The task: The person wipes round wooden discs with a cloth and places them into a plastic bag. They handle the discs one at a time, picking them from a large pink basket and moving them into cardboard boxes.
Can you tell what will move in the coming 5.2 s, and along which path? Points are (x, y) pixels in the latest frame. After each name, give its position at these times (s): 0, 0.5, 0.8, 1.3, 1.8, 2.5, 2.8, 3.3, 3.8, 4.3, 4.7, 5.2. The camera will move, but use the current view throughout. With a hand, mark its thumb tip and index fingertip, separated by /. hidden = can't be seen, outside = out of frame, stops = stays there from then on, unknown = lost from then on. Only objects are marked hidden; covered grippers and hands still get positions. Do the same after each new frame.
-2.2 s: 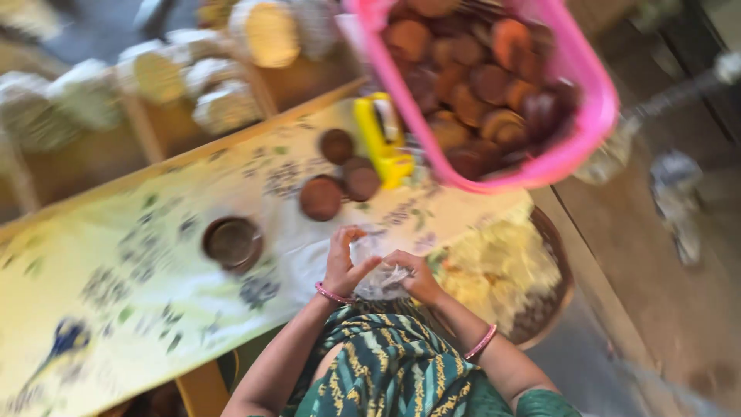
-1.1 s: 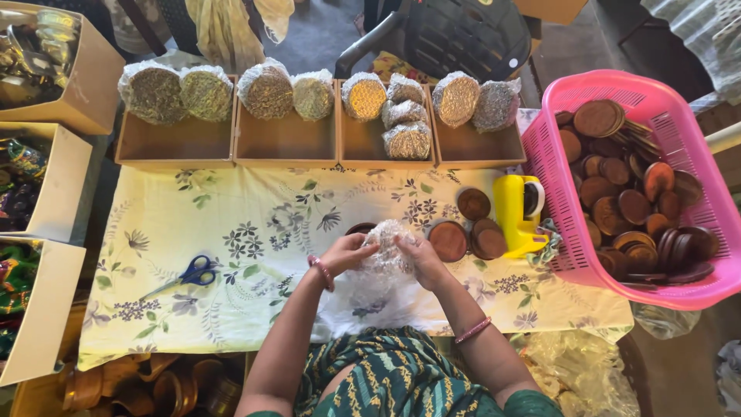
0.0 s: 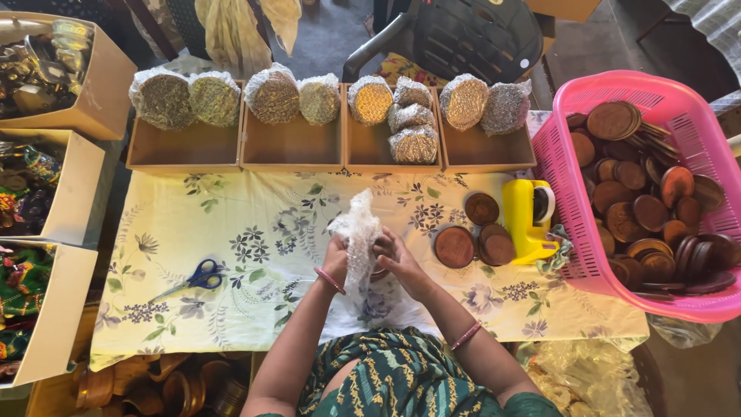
bubble wrap sheet: (360, 241) (368, 244) (367, 240) (353, 236) (350, 239) (348, 235) (352, 241) (371, 239) (378, 246) (360, 237) (361, 242) (361, 243)
left hand: (366, 245)/(367, 234) (352, 248)/(346, 237) (341, 239)/(335, 230) (342, 245)/(338, 239) (318, 242)/(316, 249) (328, 231)/(317, 232) (319, 231)/(279, 219) (363, 248)/(350, 252) (378, 254)/(367, 247) (337, 221)/(322, 196) (375, 269)/(363, 223) (381, 289)/(357, 231)
right hand: (381, 253)/(379, 230) (411, 241)/(415, 238) (406, 235)/(421, 229) (356, 270)/(353, 252) (358, 263)/(363, 260) (361, 269)/(366, 261) (363, 285)/(366, 277) (368, 267)/(367, 255) (373, 275)/(368, 259) (377, 273)/(371, 263) (385, 255)/(397, 237) (379, 222)/(393, 208)

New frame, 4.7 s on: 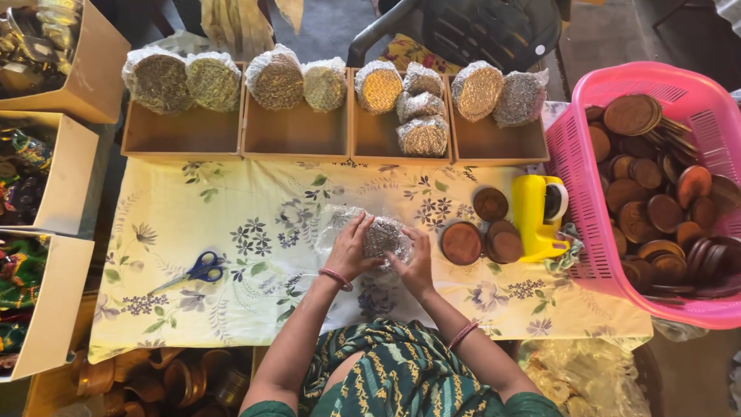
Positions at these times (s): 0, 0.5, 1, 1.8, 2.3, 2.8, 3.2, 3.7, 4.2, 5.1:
left hand: (381, 263)/(371, 216) (387, 283)/(364, 224) (384, 273)/(356, 227) (375, 268)/(370, 223) (386, 281)/(362, 229) (388, 270)/(365, 226) (397, 277)/(383, 221) (392, 253)/(386, 231) (402, 263)/(391, 222) (392, 249)/(395, 222)
right hand: (392, 250)/(405, 232) (387, 214)/(401, 200) (410, 228)/(414, 213) (380, 273)/(407, 222) (412, 268)/(407, 243) (432, 253)/(420, 246) (425, 256)/(428, 228) (343, 291)/(337, 258) (408, 242)/(406, 244) (364, 258)/(371, 227)

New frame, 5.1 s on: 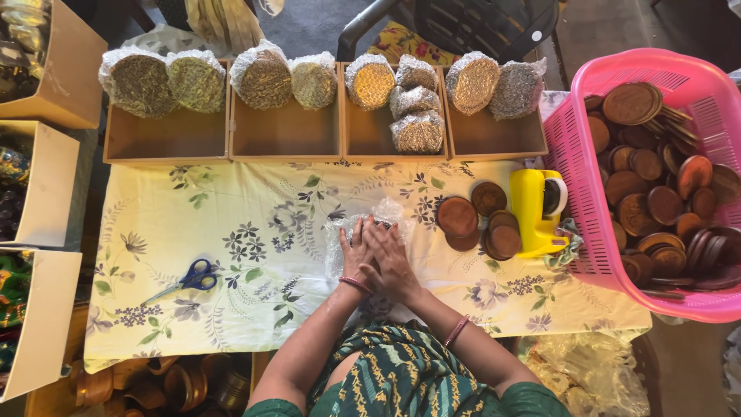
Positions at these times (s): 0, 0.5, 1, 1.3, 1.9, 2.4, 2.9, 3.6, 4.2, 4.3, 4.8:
bubble wrap sheet: (373, 229) (378, 246) (380, 250) (383, 231) (373, 240) (372, 234) stops
left hand: (389, 250)/(391, 222) (378, 282)/(363, 220) (375, 287)/(362, 222) (375, 239)/(353, 231) (297, 216)/(297, 219) (386, 250)/(387, 236) (384, 249)/(387, 236) (382, 247)/(382, 240) (380, 285)/(388, 252) (379, 267)/(387, 248) (384, 260)/(377, 250)
right hand: (361, 262)/(367, 229) (382, 278)/(397, 225) (387, 286)/(400, 237) (389, 255)/(404, 225) (429, 243)/(436, 226) (430, 219)/(429, 218) (386, 270)/(401, 268) (394, 274)/(394, 268) (396, 268)/(396, 263) (396, 265)/(396, 262) (393, 275)/(393, 268)

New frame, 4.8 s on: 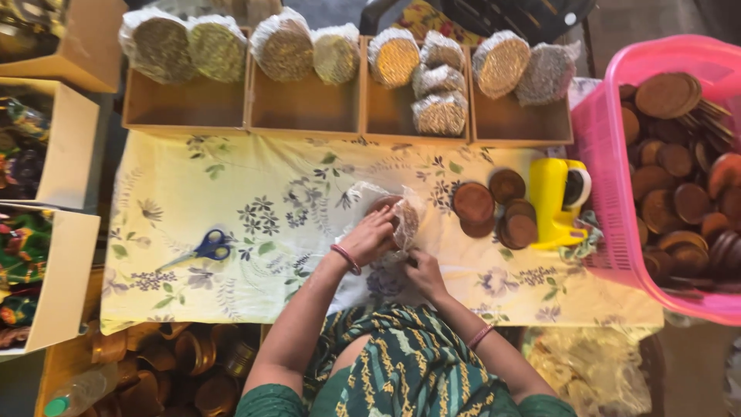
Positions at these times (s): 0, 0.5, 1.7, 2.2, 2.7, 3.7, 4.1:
bubble wrap sheet: (384, 215) (388, 216) (385, 212) (385, 214) (385, 215) (377, 210) (366, 205)
round wooden bowl: (390, 221) (391, 217) (387, 219) (389, 222) (392, 223) (385, 220) (375, 216)
left hand: (394, 246)/(388, 236) (384, 260)/(394, 230) (382, 214)/(383, 199) (392, 230)/(375, 197) (390, 230)/(374, 192) (387, 225)/(383, 206) (384, 224)/(378, 212)
right hand: (402, 262)/(402, 254) (407, 261)/(411, 260) (402, 239)/(402, 234) (411, 228)/(408, 213) (422, 211)/(410, 199) (393, 243)/(387, 216) (384, 202)/(384, 178)

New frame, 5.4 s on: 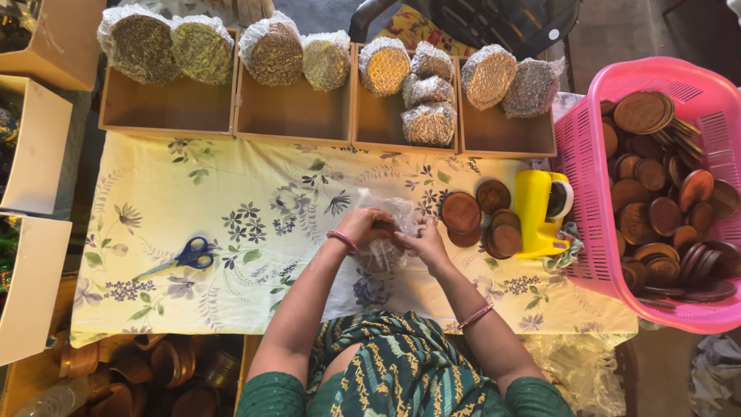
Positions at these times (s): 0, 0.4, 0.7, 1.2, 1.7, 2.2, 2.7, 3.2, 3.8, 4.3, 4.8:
bubble wrap sheet: (384, 226) (382, 228) (376, 227) (373, 231) (375, 233) (369, 225) (363, 220) (364, 228) (370, 234) (366, 234) (372, 231)
round wooden bowl: (381, 236) (380, 243) (374, 238) (372, 243) (374, 245) (369, 240) (366, 236) (366, 240) stops
left hand: (387, 235)/(391, 220) (386, 236)/(384, 219) (369, 226)/(368, 216) (380, 270)/(380, 244) (382, 272)/(379, 244) (378, 261)/(377, 248) (379, 257)/(379, 244) (380, 260)/(380, 250) (382, 259)/(380, 244) (384, 261)/(375, 249) (378, 260)/(374, 242)
right hand: (400, 233)/(417, 219) (408, 227)/(408, 228) (381, 251)/(380, 243) (384, 267)/(379, 254) (415, 260)/(415, 254) (371, 212)/(384, 196) (357, 204)/(361, 182) (349, 215)/(340, 209) (351, 212)/(356, 207) (377, 235)/(366, 225) (385, 246)/(379, 238)

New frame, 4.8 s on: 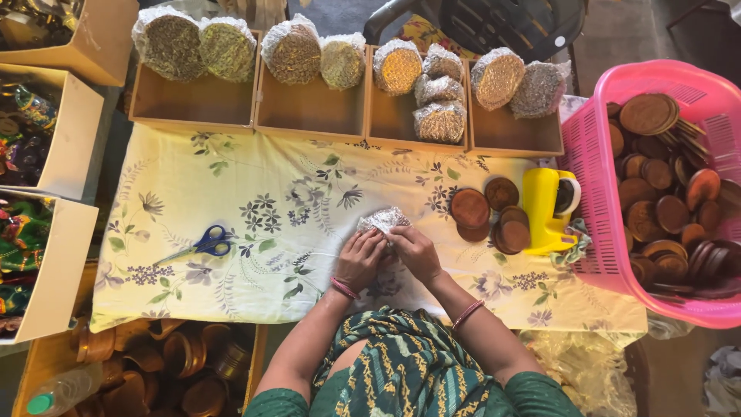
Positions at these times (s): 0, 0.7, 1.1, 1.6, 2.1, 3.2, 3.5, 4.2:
left hand: (388, 255)/(384, 238) (388, 253)/(380, 248) (386, 249)/(382, 246) (383, 251)/(372, 228) (386, 251)/(390, 234) (392, 246)/(397, 246) stops
right hand: (395, 242)/(389, 234) (390, 229)/(381, 222) (400, 237)/(391, 234) (394, 245)/(386, 237) (402, 248)/(393, 244) (566, 215)/(560, 220) (572, 222)/(565, 226) (537, 250)/(538, 253)

